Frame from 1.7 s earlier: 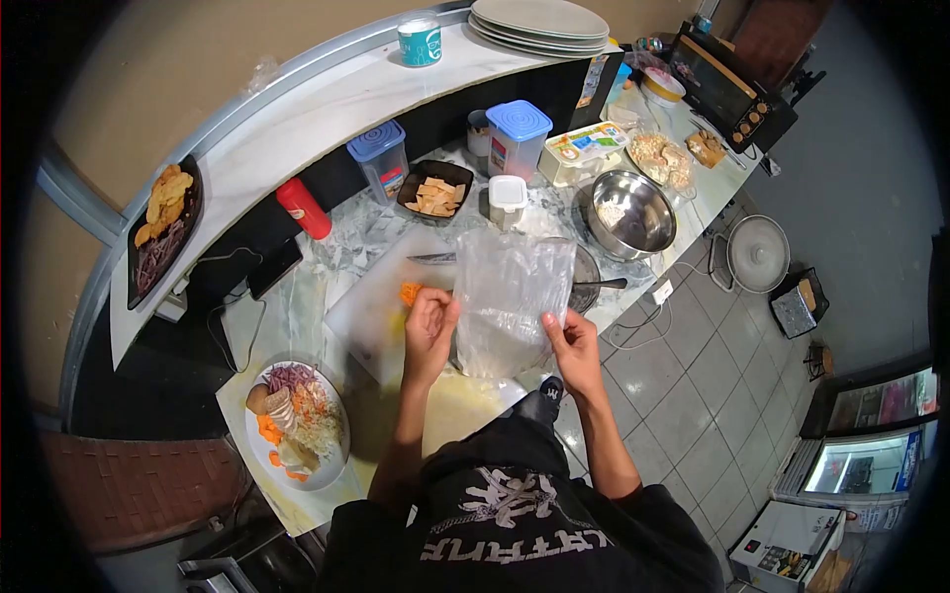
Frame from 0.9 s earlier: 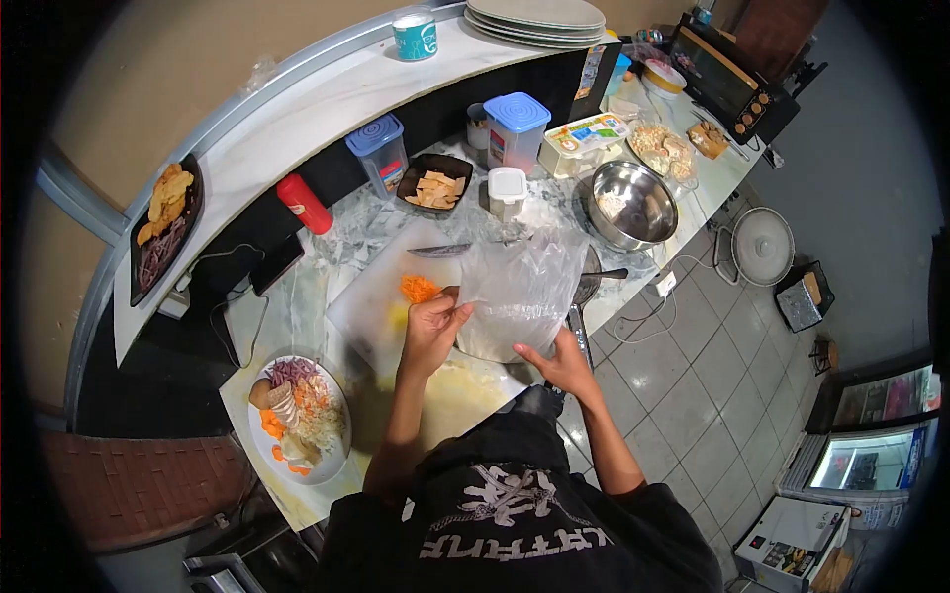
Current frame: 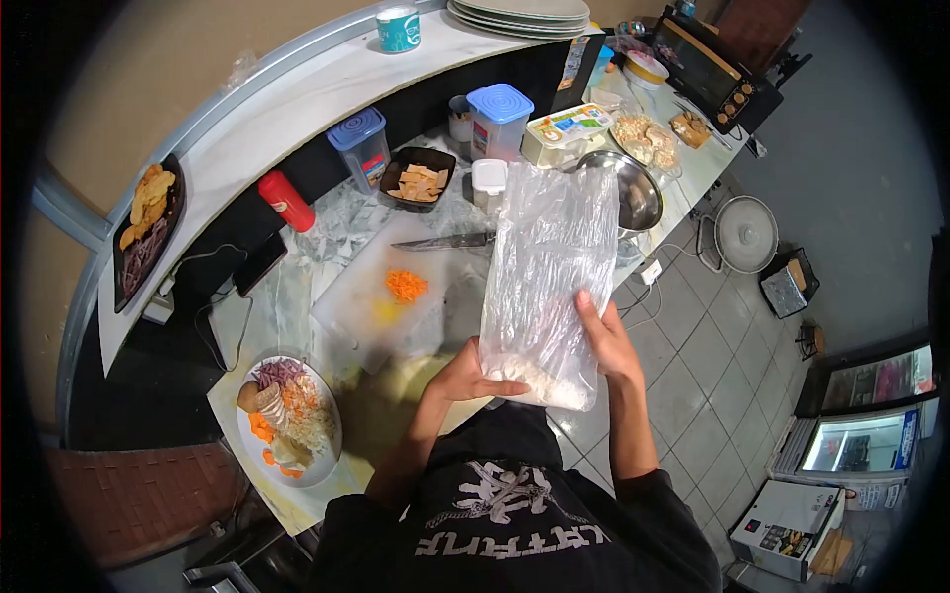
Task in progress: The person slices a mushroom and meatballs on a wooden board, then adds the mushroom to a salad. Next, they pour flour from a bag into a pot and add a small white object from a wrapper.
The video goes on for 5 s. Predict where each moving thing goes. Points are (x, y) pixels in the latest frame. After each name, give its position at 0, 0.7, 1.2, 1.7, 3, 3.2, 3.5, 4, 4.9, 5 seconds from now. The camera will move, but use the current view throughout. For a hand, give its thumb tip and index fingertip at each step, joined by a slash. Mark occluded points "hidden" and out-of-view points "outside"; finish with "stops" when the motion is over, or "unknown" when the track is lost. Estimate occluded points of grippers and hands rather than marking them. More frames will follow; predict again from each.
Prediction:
clear plastic bag of flour: (548, 288) (586, 311) (582, 314) (586, 309) (576, 306) (575, 303) (576, 302) (568, 299) (563, 290) (563, 288)
left hand: (525, 391)/(529, 340) (568, 373)/(566, 352) (571, 364)/(578, 346) (591, 373)/(590, 344) (562, 338)/(573, 333) (556, 336)/(579, 333) (573, 352)/(584, 340) (573, 357)/(580, 346) (549, 331)/(584, 327) (555, 336)/(581, 334)
right hand: (583, 292)/(563, 287) (579, 384)/(585, 345) (616, 359)/(621, 337) (613, 346)/(622, 337) (595, 358)/(589, 339) (588, 358)/(588, 340) (591, 346)/(599, 339) (585, 353)/(589, 339) (577, 361)/(568, 331) (583, 354)/(575, 326)

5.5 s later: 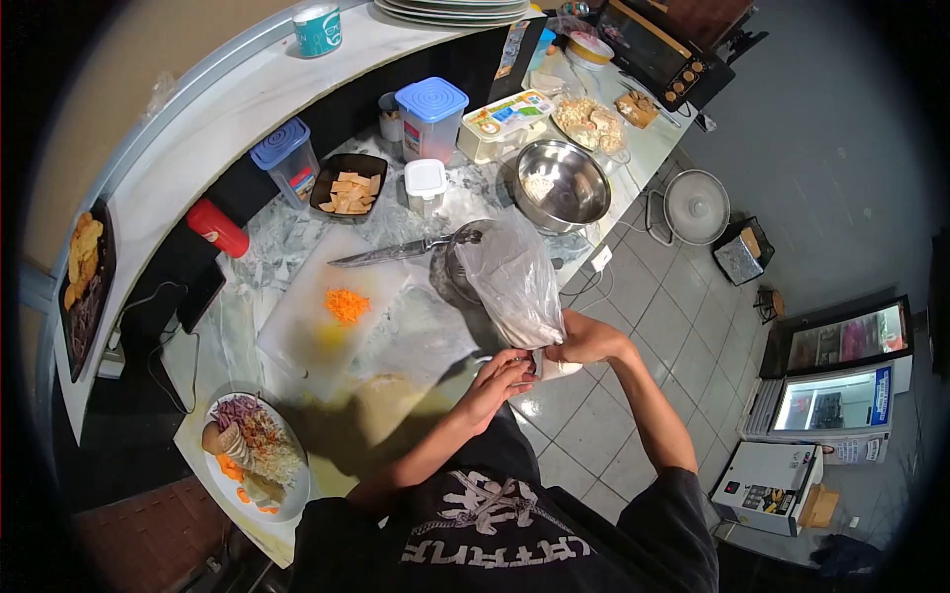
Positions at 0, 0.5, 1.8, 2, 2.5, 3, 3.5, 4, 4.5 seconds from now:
clear plastic bag of flour: (515, 289) (520, 283) (522, 247) (520, 242) (519, 235) (523, 245) (527, 240) (521, 232) (526, 229)
left hand: (521, 362)/(530, 355) (516, 357)/(515, 347) (535, 339)/(534, 338) (525, 345)/(518, 342) (482, 257)/(469, 197) (481, 250)/(479, 232) (475, 249)/(473, 234) (469, 245)/(464, 230) (464, 228)/(455, 203)
right hand: (547, 356)/(533, 331) (549, 350)/(536, 325) (574, 276)/(587, 253) (575, 272)/(583, 249) (595, 235)/(584, 228) (586, 219)/(583, 220) (586, 211)/(581, 213) (588, 215)/(566, 188) (601, 222)/(591, 202)

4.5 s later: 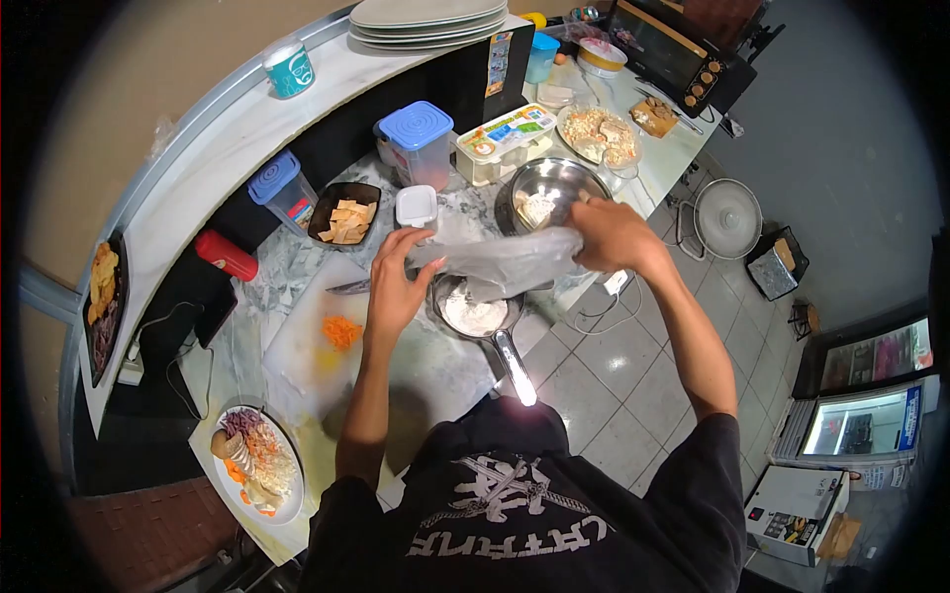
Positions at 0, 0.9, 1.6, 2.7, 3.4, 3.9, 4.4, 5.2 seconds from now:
clear plastic bag of flour: (502, 261) (527, 291) (527, 303) (492, 312) (417, 251) (415, 310) (422, 293) (389, 255)
left hand: (437, 262)/(427, 236) (522, 348)/(531, 349) (517, 325)/(525, 346) (496, 332)/(514, 320) (414, 272)/(421, 271) (434, 325)/(417, 311) (412, 322)/(437, 329) (377, 230)/(368, 231)
right hand: (586, 250)/(576, 228) (605, 315)/(611, 289) (566, 372)/(559, 369) (501, 378)/(488, 389) (457, 360)/(441, 314) (427, 285)/(424, 276) (459, 199)/(468, 200) (395, 294)/(399, 289)

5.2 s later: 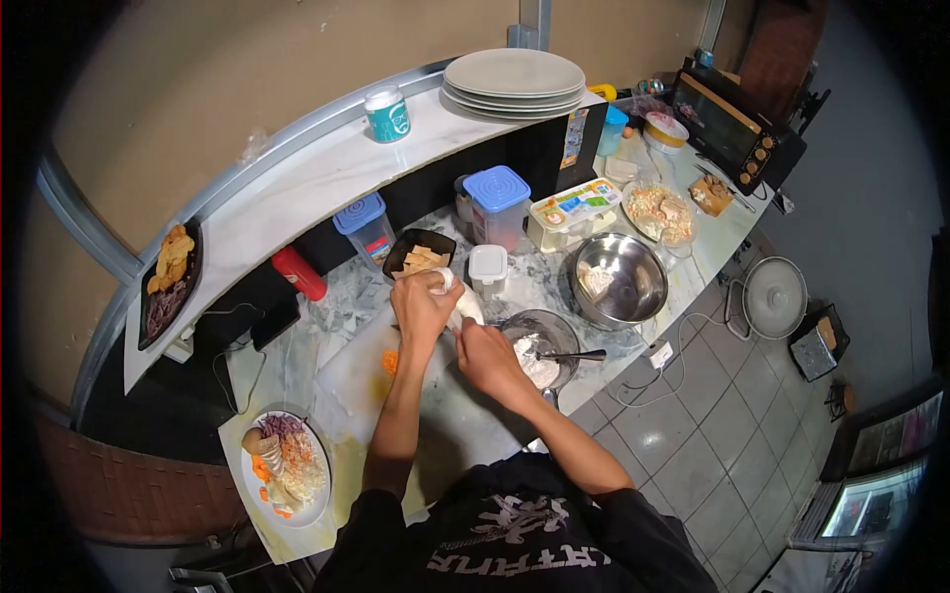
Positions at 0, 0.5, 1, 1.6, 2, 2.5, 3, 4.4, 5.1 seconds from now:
clear plastic bag of flour: (462, 305) (491, 376) (507, 385) (515, 394) (520, 403) (526, 397) (523, 382) (508, 375) (578, 255)
left hand: (454, 281)/(445, 280) (479, 359)/(480, 354) (502, 395)/(510, 381) (507, 411)/(513, 396) (515, 427)/(524, 404) (510, 412)/(512, 392) (512, 379)/(506, 355) (493, 371)/(492, 362) (501, 365)/(491, 315)
right hand: (462, 341)/(466, 337) (501, 359)/(508, 349) (520, 393)/(497, 342) (537, 401)/(507, 361) (542, 409)/(503, 369) (534, 408)/(515, 377) (533, 398)/(530, 366) (508, 385)/(512, 348) (568, 225)/(577, 216)

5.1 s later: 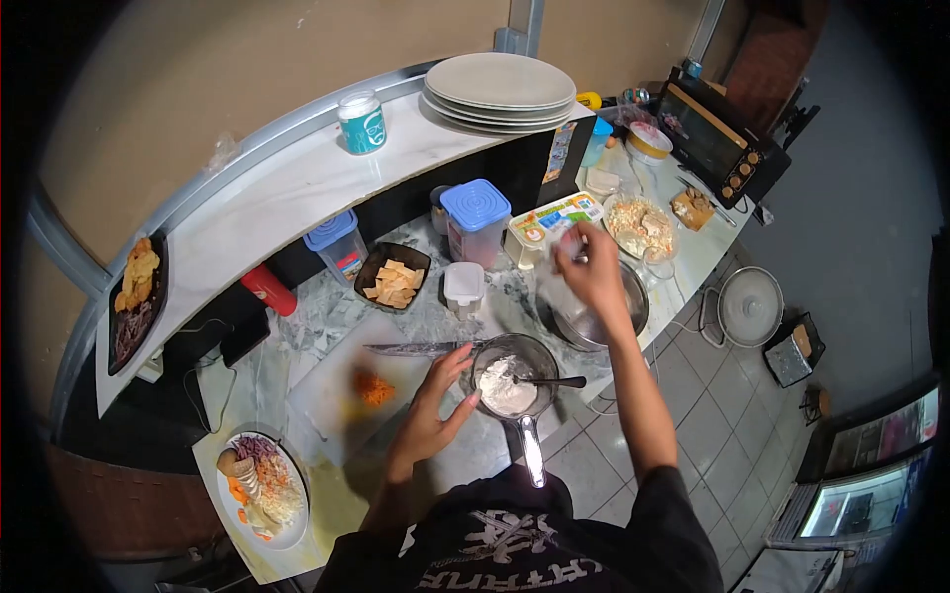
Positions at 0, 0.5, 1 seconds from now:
left hand: (480, 400)/(471, 350) (456, 399)/(452, 356) (515, 438)/(511, 445)
right hand: (552, 250)/(561, 241) (549, 212)/(555, 196) (563, 380)/(576, 366)

